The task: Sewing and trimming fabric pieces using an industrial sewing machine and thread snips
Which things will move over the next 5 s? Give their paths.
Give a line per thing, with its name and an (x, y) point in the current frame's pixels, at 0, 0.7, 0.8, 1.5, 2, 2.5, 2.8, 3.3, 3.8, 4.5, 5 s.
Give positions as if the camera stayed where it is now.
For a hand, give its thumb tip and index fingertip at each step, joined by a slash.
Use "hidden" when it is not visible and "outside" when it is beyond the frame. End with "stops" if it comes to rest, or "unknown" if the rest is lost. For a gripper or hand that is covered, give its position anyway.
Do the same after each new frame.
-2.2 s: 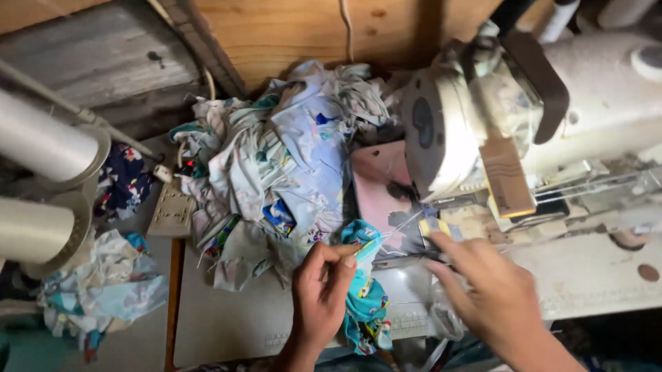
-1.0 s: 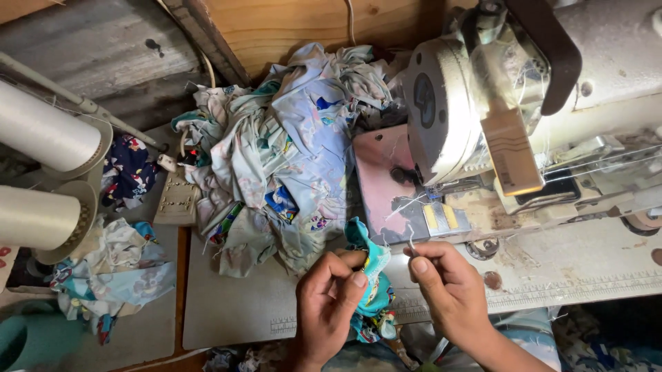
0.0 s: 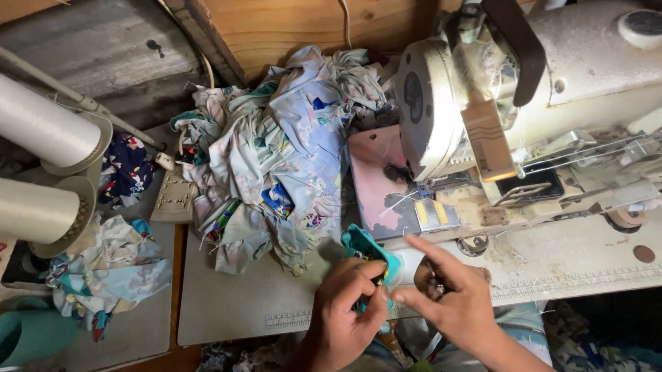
teal cartoon-print fabric piece: (370, 260) (397, 279) (400, 277) (395, 273) (410, 278) (417, 271) (406, 287) (406, 287) (406, 287) (391, 295) hidden
red-handled thread snips: (434, 282) (452, 269) (441, 272) (439, 289) (466, 276) (442, 275) (510, 262) (583, 257) stops
left hand: (381, 285)/(367, 296) (386, 255)/(390, 251) (383, 258)/(386, 254) (396, 267)/(401, 259) (381, 259)/(397, 258) (404, 281)/(411, 274) (395, 290)/(400, 279) outside (422, 360)/(408, 354) outside (280, 265)/(276, 264)
right hand: (399, 288)/(409, 241) (431, 272)/(444, 241) (422, 276)/(434, 255) (415, 276)/(418, 263) (439, 269)/(442, 244) (430, 278)/(446, 266) (491, 267)/(506, 245) outside (453, 340)/(452, 337) (433, 272)/(444, 256) unknown

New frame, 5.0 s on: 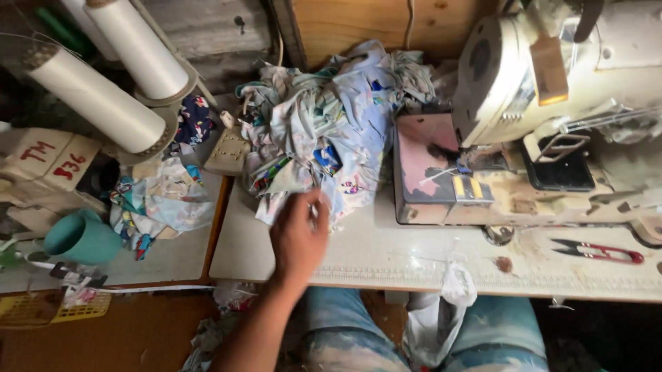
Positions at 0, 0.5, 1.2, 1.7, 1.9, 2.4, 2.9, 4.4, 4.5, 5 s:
red-handled thread snips: (600, 251) (600, 251) (600, 251) (600, 251) (600, 251) (600, 251) (600, 251) (511, 269) (551, 256) (604, 259)
pale blue fabric piece with teal cuff: (300, 129) (270, 86) (336, 355) (394, 320) (366, 233) (357, 229) (402, 262) (383, 248) stops
left hand: (325, 201)/(321, 199) (229, 39)/(230, 49) (293, 310)/(290, 291) (374, 303)/(362, 304) (375, 108)/(358, 127) (434, 246)/(437, 236) (402, 245)/(407, 228) (465, 265)/(463, 266) (459, 267)/(457, 267) (442, 278)/(443, 274)

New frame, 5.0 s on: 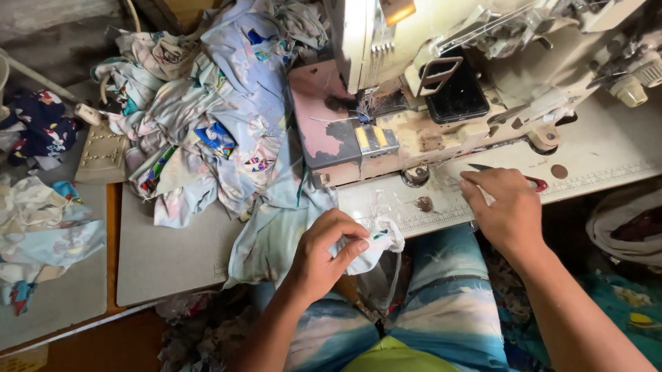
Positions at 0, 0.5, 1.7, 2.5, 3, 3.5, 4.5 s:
pale blue fabric piece with teal cuff: (290, 236) (291, 238) (311, 245) (309, 245) (307, 243) (305, 244) (311, 231)
left hand: (364, 240)/(366, 236) (311, 245)/(311, 247) (327, 278)/(331, 288) (340, 294)/(340, 289) (339, 285)/(348, 275) (343, 293)/(349, 279) (293, 160)/(293, 180)
right hand: (465, 185)/(464, 175) (394, 262)/(390, 262) (387, 270)/(390, 286) (388, 293)/(378, 283) (376, 309)/(373, 283) (383, 300)/(377, 275) (358, 208)/(353, 233)

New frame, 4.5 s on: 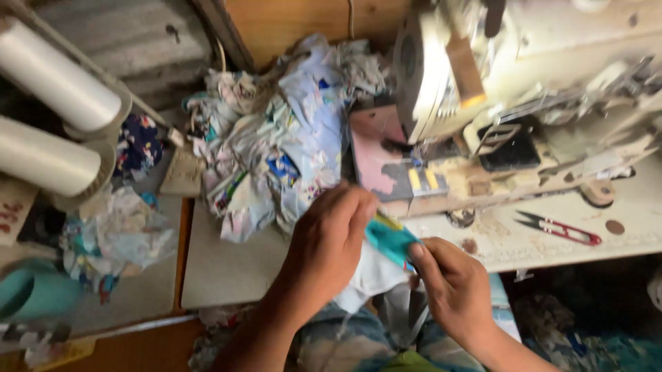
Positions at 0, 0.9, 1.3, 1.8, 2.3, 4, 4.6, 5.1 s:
pale blue fabric piece with teal cuff: (374, 263) (377, 207) (374, 211) (379, 210) (376, 207) (373, 199) (367, 225) (354, 199)
left hand: (369, 202)/(365, 218) (396, 140)/(398, 135) (398, 137)/(398, 128) (407, 149)/(412, 154) (377, 153)/(376, 160) (390, 134)/(388, 130) (414, 154)/(405, 159) (278, 230)/(277, 205)
right hand: (416, 247)/(408, 269) (424, 202)/(413, 213) (422, 202)/(414, 214) (422, 203)/(416, 216) (420, 201)/(415, 219) (429, 177)/(431, 178) (418, 180)/(413, 180) (428, 233)/(425, 247)

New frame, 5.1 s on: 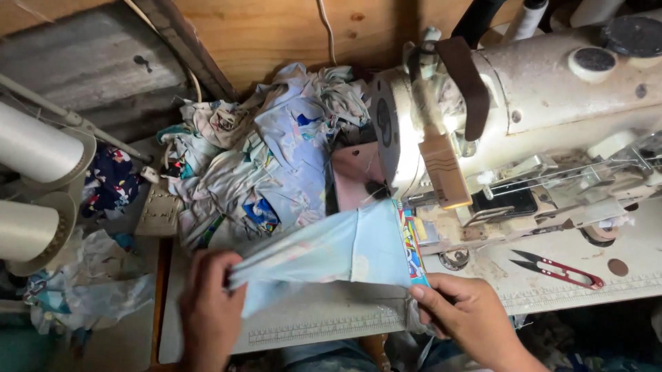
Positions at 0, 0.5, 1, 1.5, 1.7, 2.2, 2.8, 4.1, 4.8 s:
pale blue fabric piece with teal cuff: (336, 251) (373, 262) (374, 260) (342, 264) (347, 245) (324, 290) (382, 269) (385, 258) (340, 252)
left hand: (257, 286)/(254, 260) (401, 238)/(387, 235) (393, 221)/(395, 214) (385, 225)/(382, 229) (373, 194)/(373, 191) (396, 245)/(385, 240) (404, 260)/(407, 254) (384, 240)/(380, 242) (414, 254)/(401, 273)
right hand: (416, 290)/(413, 304) (408, 291)/(408, 288) (413, 292)/(412, 284) (401, 255)/(393, 242) (408, 248)/(404, 247) (397, 260)/(393, 258) (410, 294)/(412, 316) (407, 297)/(412, 290) (420, 269)/(412, 260)

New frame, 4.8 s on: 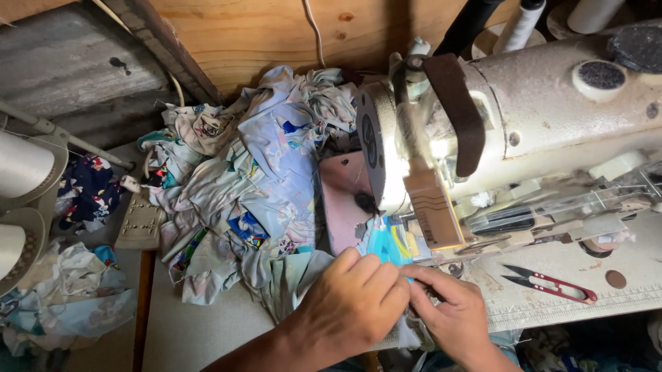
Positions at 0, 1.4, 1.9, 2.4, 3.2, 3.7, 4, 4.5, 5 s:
red-handled thread snips: (552, 285) (552, 285) (547, 287) (411, 261) (404, 264) (399, 313) (400, 314) (424, 314) (427, 309)
pale blue fabric piece with teal cuff: (326, 269) (314, 267) (313, 283) (312, 302) (305, 303) (310, 304) (310, 302) (318, 298) (327, 301)
left hand: (404, 278)/(389, 297) (382, 202)/(371, 212) (320, 207)/(317, 199) (326, 254)/(324, 257) (327, 301)/(333, 295) (343, 312)/(348, 307) (352, 323)/(358, 320) (326, 318)/(342, 310) (343, 316)/(352, 304)

